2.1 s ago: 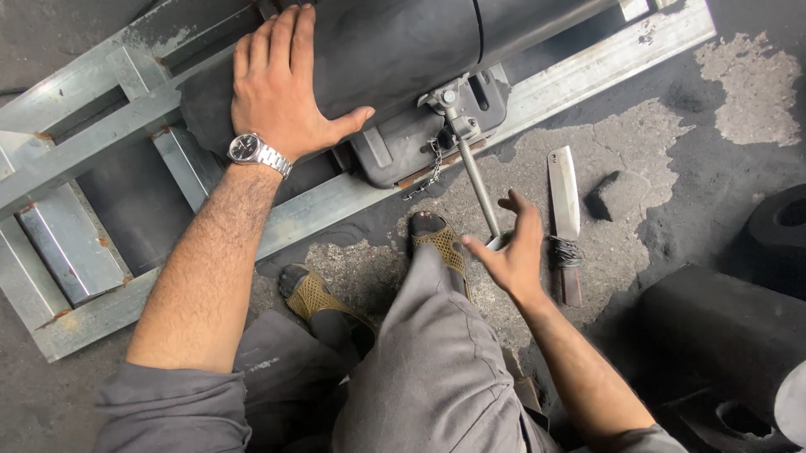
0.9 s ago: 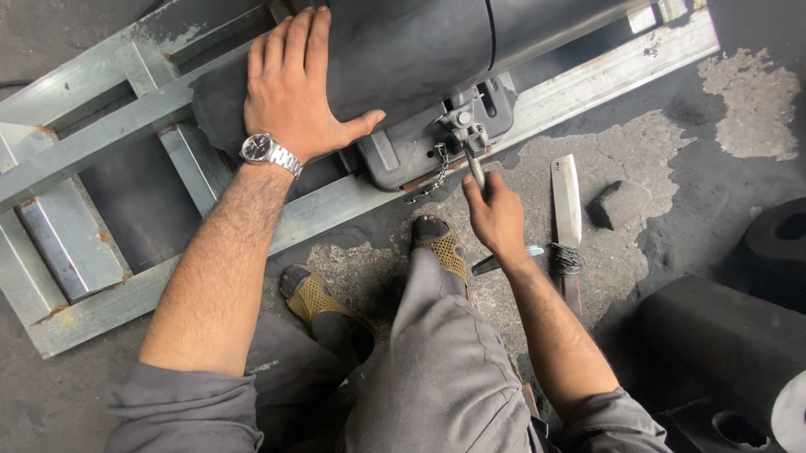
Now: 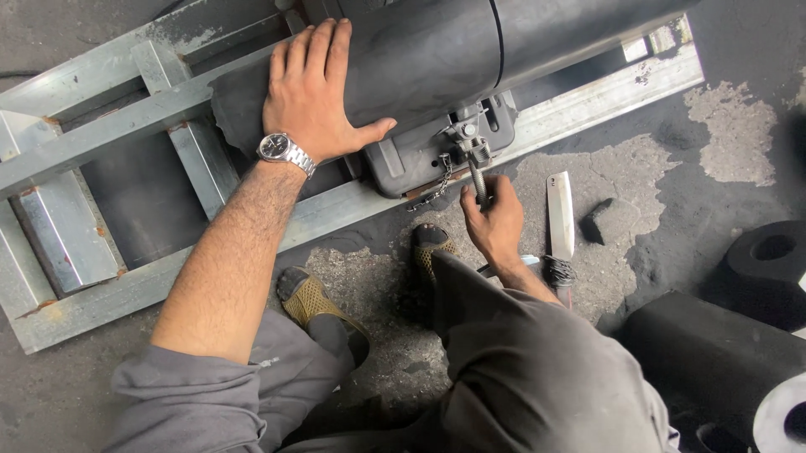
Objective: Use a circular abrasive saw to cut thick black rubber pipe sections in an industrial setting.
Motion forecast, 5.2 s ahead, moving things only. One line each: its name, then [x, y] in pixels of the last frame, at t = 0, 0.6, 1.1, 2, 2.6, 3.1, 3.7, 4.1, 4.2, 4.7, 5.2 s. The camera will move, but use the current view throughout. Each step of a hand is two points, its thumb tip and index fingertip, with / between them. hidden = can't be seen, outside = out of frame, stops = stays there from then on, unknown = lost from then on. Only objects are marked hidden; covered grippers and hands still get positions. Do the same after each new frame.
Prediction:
left hand: [389, 120]/[340, 22] [380, 109]/[362, 54] [378, 104]/[361, 44] [374, 108]/[363, 46] [374, 101]/[365, 57] [380, 107]/[371, 46] [371, 108]/[364, 55] [378, 119]/[367, 63] stops
right hand: [464, 188]/[483, 183] [454, 197]/[485, 154] [452, 197]/[486, 159] [450, 200]/[487, 156] [451, 198]/[488, 156] [451, 201]/[485, 159] [523, 172]/[535, 175] [478, 164]/[454, 185] [480, 168]/[458, 183] [480, 168]/[460, 181] [487, 163]/[458, 178]

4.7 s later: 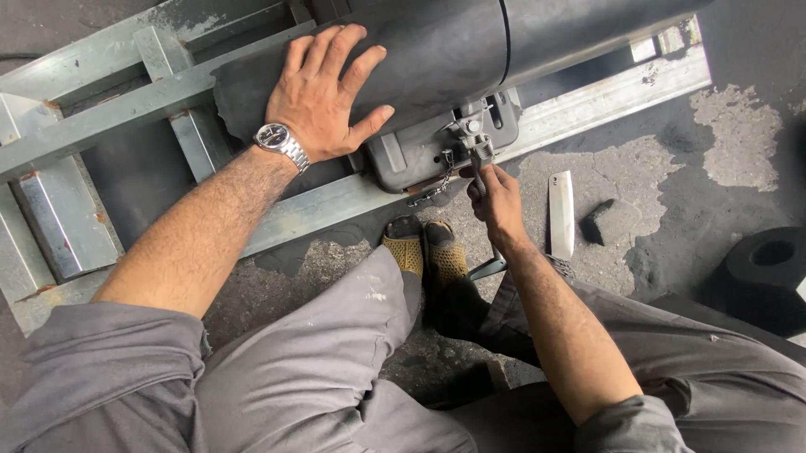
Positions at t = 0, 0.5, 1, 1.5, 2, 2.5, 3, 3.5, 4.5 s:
left hand: [385, 109]/[374, 51] [382, 107]/[370, 49] [381, 110]/[368, 51] [369, 108]/[375, 58] [378, 107]/[374, 60] [377, 111]/[376, 59] [378, 110]/[375, 55] [379, 114]/[377, 60] [348, 98]/[323, 58]
right hand: [484, 160]/[464, 173] [492, 155]/[462, 171] [484, 158]/[463, 170] [486, 156]/[461, 170] [480, 156]/[462, 177] [477, 159]/[461, 174] [479, 160]/[465, 171] [488, 159]/[470, 180] [488, 166]/[473, 187]

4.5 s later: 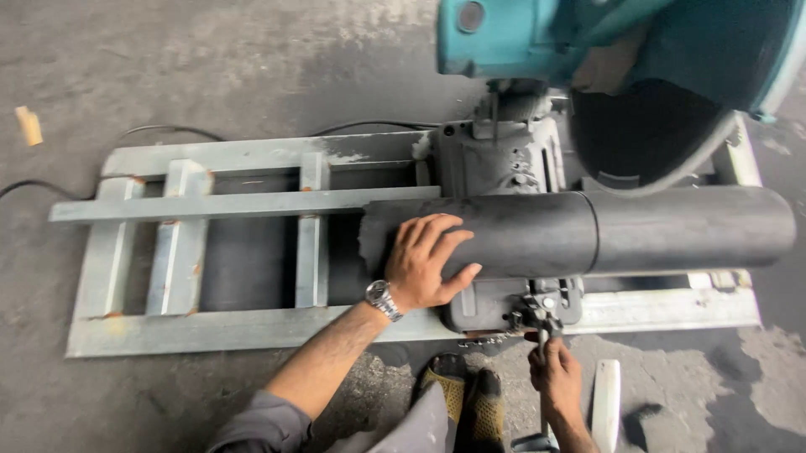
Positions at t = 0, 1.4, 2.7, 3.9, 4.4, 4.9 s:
left hand: [475, 265]/[465, 233] [450, 257]/[443, 222] [456, 264]/[451, 236] [455, 264]/[450, 232] [469, 272]/[477, 236] [460, 268]/[459, 237]
right hand: [555, 336]/[536, 351] [543, 323]/[518, 337] [538, 331]/[517, 338] [550, 337]/[531, 347] [552, 336]/[531, 348] [578, 341]/[556, 346]

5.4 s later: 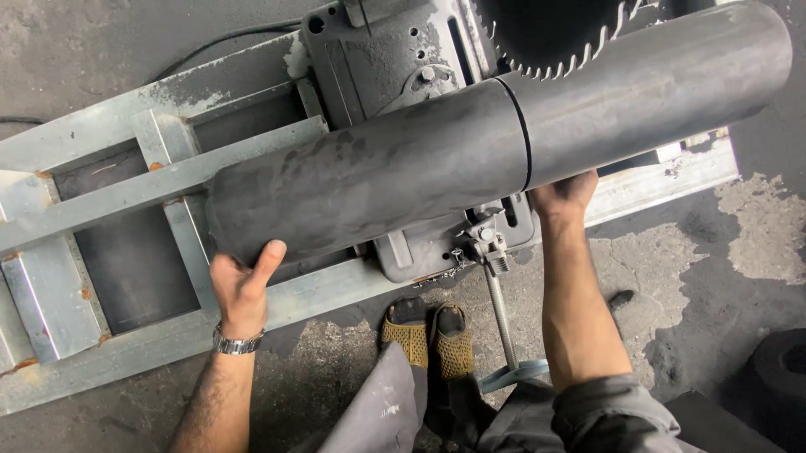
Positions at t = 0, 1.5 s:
thick black pipe: [510, 136] [533, 129]
left hand: [276, 247]/[260, 219] [227, 183]/[231, 176]
right hand: [594, 141]/[561, 127] [672, 119]/[608, 107]

